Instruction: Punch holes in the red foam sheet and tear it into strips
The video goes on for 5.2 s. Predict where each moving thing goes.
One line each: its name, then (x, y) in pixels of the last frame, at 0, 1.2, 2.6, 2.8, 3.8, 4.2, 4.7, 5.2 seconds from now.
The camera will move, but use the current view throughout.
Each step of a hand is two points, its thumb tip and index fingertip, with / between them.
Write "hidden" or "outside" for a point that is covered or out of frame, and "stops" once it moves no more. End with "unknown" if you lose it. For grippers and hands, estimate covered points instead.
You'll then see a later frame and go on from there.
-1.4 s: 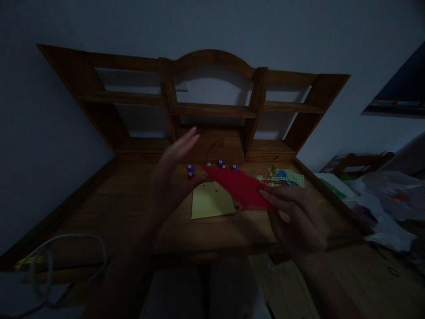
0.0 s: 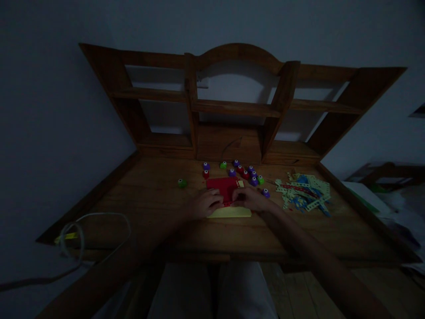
left hand: (224, 204)/(221, 207) (225, 207)/(220, 200) (229, 202)/(223, 199) (216, 213)/(217, 203) (219, 223)/(227, 208) (220, 224)/(226, 209) (201, 227)/(211, 214) (210, 197)/(212, 189)
right hand: (232, 205)/(234, 204) (232, 206)/(234, 202) (234, 207)/(240, 200) (238, 207)/(241, 199) (242, 217)/(231, 207) (241, 218)/(230, 207) (256, 215)/(246, 205) (217, 207)/(215, 202)

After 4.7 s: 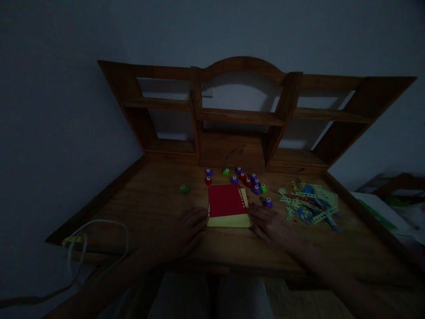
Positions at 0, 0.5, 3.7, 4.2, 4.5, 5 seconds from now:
red punched strip: hidden hidden hidden (222, 220) (227, 221) (226, 211)
left hand: (201, 236)/(211, 223) (211, 205)/(213, 197) (216, 213)/(216, 200) (221, 219)/(217, 197) (221, 218)/(217, 197) (222, 215)/(217, 197)
right hand: (257, 226)/(247, 215) (217, 215)/(216, 211) (227, 221)/(226, 220) (227, 217)/(225, 216) (231, 220)/(229, 219) (231, 216)/(229, 216)

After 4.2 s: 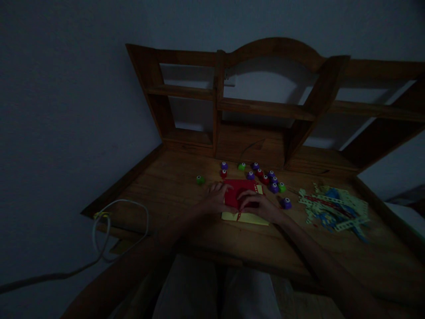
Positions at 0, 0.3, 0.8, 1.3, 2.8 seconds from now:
red punched strip: (239, 214) (243, 216) (243, 206) (240, 216) (251, 224)
right hand: (244, 212)/(241, 211) (248, 216)/(246, 214) (249, 211)/(246, 211) (249, 213)/(246, 213) (257, 214)/(251, 209)

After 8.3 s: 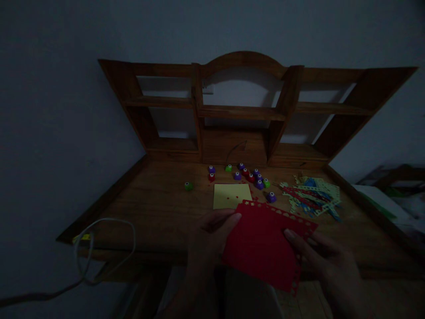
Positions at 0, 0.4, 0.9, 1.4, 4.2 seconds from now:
red foam sheet: (266, 245) (263, 244) (235, 185) (229, 192) (230, 192)
left hand: (238, 217)/(236, 214) (234, 217)/(236, 216) (219, 188)/(224, 185) (225, 210)/(224, 203) unknown
right hand: (288, 232)/(284, 232) (285, 233)/(282, 231) (258, 192)/(252, 187) (244, 208)/(236, 204) (250, 206)/(251, 200)

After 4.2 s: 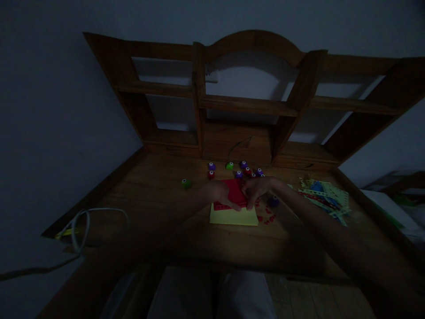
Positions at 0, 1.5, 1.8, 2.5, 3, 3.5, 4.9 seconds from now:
right hand: (251, 210)/(252, 202) (245, 210)/(248, 200) (248, 208)/(250, 200) (253, 211)/(250, 200) (246, 212)/(247, 202) (235, 209)/(240, 201) (235, 208)/(238, 201)

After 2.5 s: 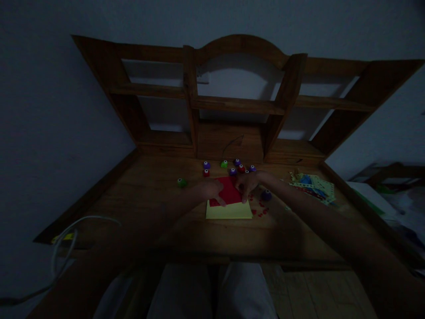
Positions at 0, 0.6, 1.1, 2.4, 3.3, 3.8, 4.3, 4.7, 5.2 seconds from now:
left hand: (226, 208)/(218, 195) (219, 206)/(216, 199) (220, 207)/(216, 197) (224, 204)/(222, 200) (211, 210)/(214, 198) unknown
right hand: (247, 205)/(244, 196) (240, 206)/(241, 197) (230, 205)/(234, 197) (230, 203)/(232, 197) (243, 204)/(244, 196) (240, 201)/(243, 196) (238, 205)/(241, 197) (244, 203)/(246, 196) (248, 200)/(247, 194)

